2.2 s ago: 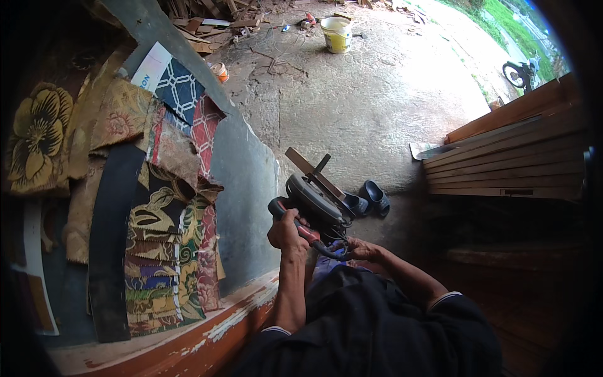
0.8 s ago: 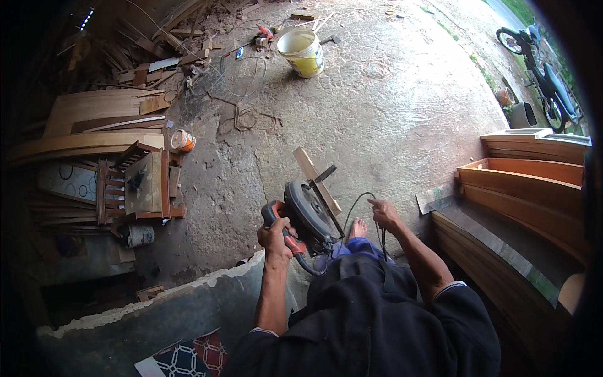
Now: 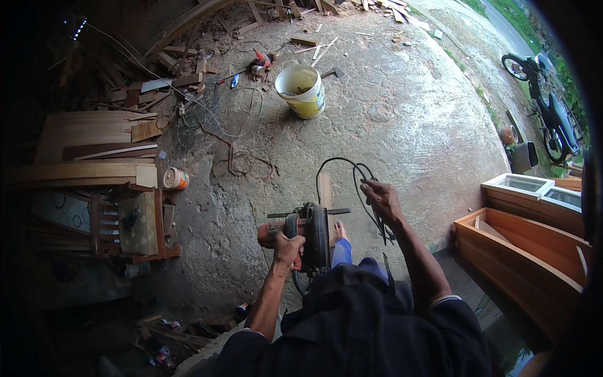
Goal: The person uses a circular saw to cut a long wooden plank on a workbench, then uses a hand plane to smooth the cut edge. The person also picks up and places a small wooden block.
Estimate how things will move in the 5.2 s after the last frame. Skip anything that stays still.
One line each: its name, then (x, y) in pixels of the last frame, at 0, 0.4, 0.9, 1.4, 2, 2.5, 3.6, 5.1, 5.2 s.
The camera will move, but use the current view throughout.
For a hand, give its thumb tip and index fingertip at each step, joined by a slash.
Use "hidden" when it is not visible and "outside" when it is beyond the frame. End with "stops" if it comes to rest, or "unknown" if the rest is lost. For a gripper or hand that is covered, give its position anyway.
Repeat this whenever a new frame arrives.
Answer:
red and grey circular saw: (301, 238) (298, 206) (304, 143) (313, 98) (315, 56) (324, 27) (299, 1) (326, 36) (326, 36)
wooden saw guide fence with metal bar: (326, 207) (342, 174) (310, 119) (317, 80) (317, 43) (341, 19) outside (317, 37) (316, 37)
black saw power cord with plug: (369, 187) (392, 171) (456, 135) (369, 113) (353, 71) (347, 30) (356, 37) outside outside
left hand: (303, 238)/(302, 235) (289, 208)/(290, 197) (284, 141)/(283, 147) (296, 95)/(295, 99) (305, 55)/(303, 57) (318, 26)/(314, 27) (293, 0)/(292, 2) (320, 41)/(324, 37) (319, 41)/(324, 37)
right hand: (364, 186)/(362, 184) (400, 170)/(401, 172) (475, 112)/(471, 113) (363, 101)/(355, 96) (351, 45)/(353, 49) (345, 15)/(348, 16) (354, 16)/(356, 17) outside outside

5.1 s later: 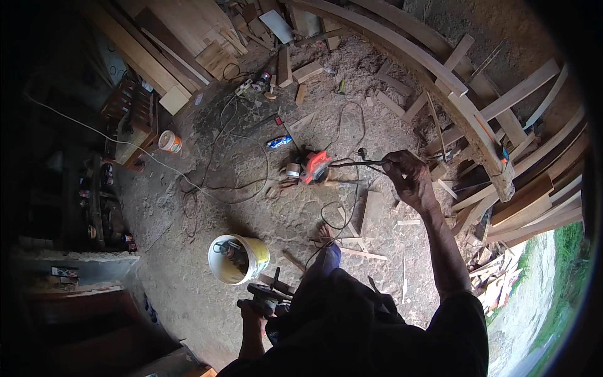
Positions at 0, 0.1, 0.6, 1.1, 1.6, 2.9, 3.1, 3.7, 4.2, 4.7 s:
red and grey circular saw: (267, 301) (267, 299) (269, 261) (302, 235) (351, 191) (361, 119) (366, 120) (358, 124) (332, 121) (319, 118)
wooden saw guide fence with metal bar: (275, 284) (275, 282) (275, 240) (292, 211) (341, 175) (342, 139) (348, 142) (331, 151) (311, 135) (301, 132)
black saw power cord with plug: (360, 165) (356, 165) (360, 79) (344, 110) hidden (333, 145) (331, 146) (308, 121) (274, 78) (271, 75)
left hand: (242, 298)/(255, 301) (242, 298)/(255, 301) (253, 264)/(255, 272) (286, 244)/(290, 254) (340, 203)/(344, 206) (368, 113)/(371, 109) (376, 117)/(374, 111) (368, 120)/(366, 124) (339, 123)/(342, 119) (322, 121)/(325, 119)
right hand: (402, 156)/(403, 154) (377, 163)/(378, 158) (367, 38)/(365, 26) (355, 42)/(352, 41) (361, 74)/(360, 78) (346, 143)/(345, 149) (335, 151)/(335, 155) (325, 120)/(324, 119) (270, 79)/(271, 79) (250, 69)/(250, 67)

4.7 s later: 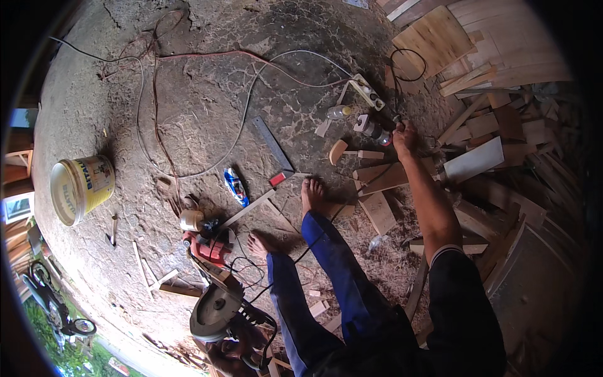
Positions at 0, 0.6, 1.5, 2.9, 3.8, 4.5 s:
red and grey circular saw: (228, 319) (215, 283) (248, 272) (277, 235) (284, 212) (325, 331)
wooden saw guide fence with metal bar: (217, 274) (193, 227) (244, 220) (269, 188) (261, 155) (277, 288)
black saw power cord with plug: (363, 187) (398, 206) (368, 167) (350, 184) (360, 257) (360, 257)
left hand: (209, 341)/(213, 346) (192, 312)/(199, 306) (228, 294)/(235, 305) (262, 261)/(270, 265) (288, 236)/(293, 235) (308, 372)/(272, 327)
right hand: (398, 122)/(403, 120) (452, 156)/(454, 150) (401, 103)/(405, 106) (366, 91)/(368, 89) (339, 200)/(322, 167) (377, 249)/(374, 223)

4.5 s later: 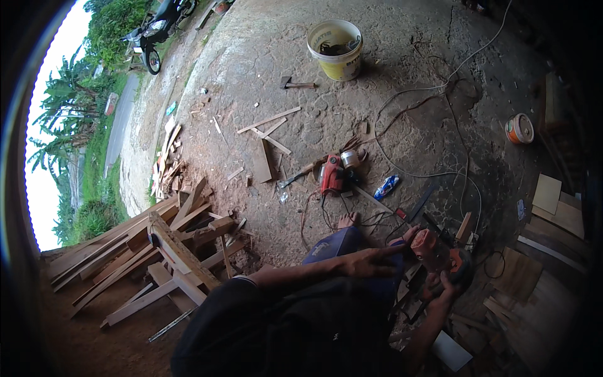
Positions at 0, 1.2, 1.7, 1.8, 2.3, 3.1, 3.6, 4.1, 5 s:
red and grey circular saw: (438, 260) (286, 335) (273, 334) (271, 327) (242, 318) (191, 294) (175, 278) (142, 307) (116, 300)
wooden saw guide fence with metal bar: (463, 232) (332, 343) (312, 352) (307, 345) (314, 311) (254, 368) outside (209, 322) (137, 315)
left hand: (393, 274)/(403, 244) (318, 263)/(323, 255) (313, 285)/(325, 271) (306, 282)/(317, 270) (322, 304)/(319, 321) (258, 368)/outside outside (202, 325)/(218, 329) (134, 310)/(142, 316)
right hand: (443, 273)/(447, 268) (254, 322)/(276, 322) (250, 314)/(271, 327) (245, 305)/(267, 318) (219, 289)/(236, 312) (173, 262)/(178, 278) (164, 256)/(173, 277) (130, 282)/(136, 292) (108, 272)/(114, 286)

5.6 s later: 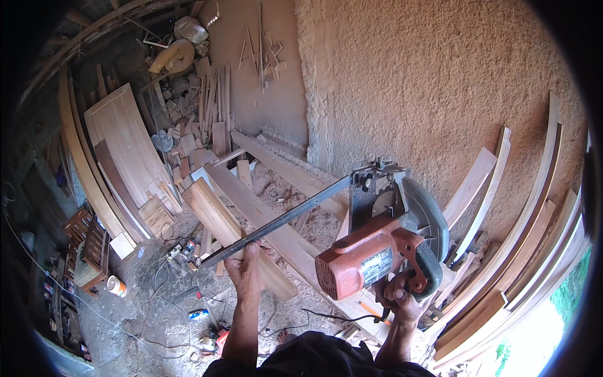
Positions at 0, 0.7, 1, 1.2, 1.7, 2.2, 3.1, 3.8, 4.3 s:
red and grey circular saw: (383, 240) (381, 249) (372, 257) (359, 270) (348, 290) (343, 300) stops
wooden saw guide fence with metal bar: (237, 240) (246, 248) (260, 247) (265, 252) (294, 284) (306, 301) (316, 291) stops
left hand: (251, 243)/(253, 238) (265, 252)/(248, 240) (273, 250)/(269, 244) (283, 257)/(279, 251) (309, 299)/(300, 293) (315, 313)/(301, 312) (327, 299)/(318, 301) stops
right hand: (395, 292)/(402, 265) (389, 293)/(397, 287) (381, 307)/(387, 277) (368, 317)/(375, 282) (365, 322)/(360, 297) (356, 316)/(352, 295) (358, 310)/(358, 301) stops

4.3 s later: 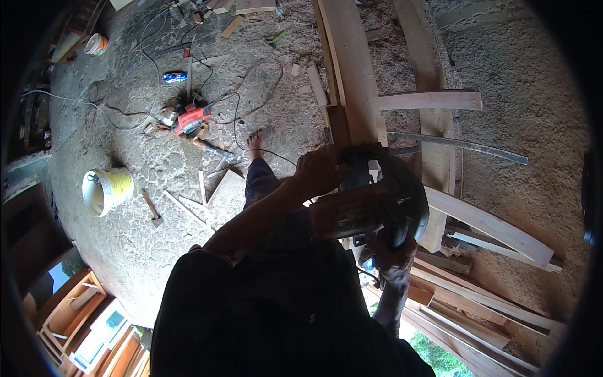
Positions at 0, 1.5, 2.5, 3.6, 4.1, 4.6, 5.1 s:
wooden saw guide fence with metal bar: (340, 139) (343, 139) (337, 134) (335, 137) (338, 161) stops
left hand: (345, 169)/(336, 154) (346, 169)/(342, 155) (356, 164)/(341, 154) (321, 152)/(340, 140) (330, 131)/(361, 115) (326, 140)/(358, 116) (327, 137)/(358, 117)
right hand: (375, 234)/(384, 217) (374, 236)/(381, 227) (363, 236)/(381, 205) (363, 236)/(380, 212) (369, 234)/(377, 225) stops

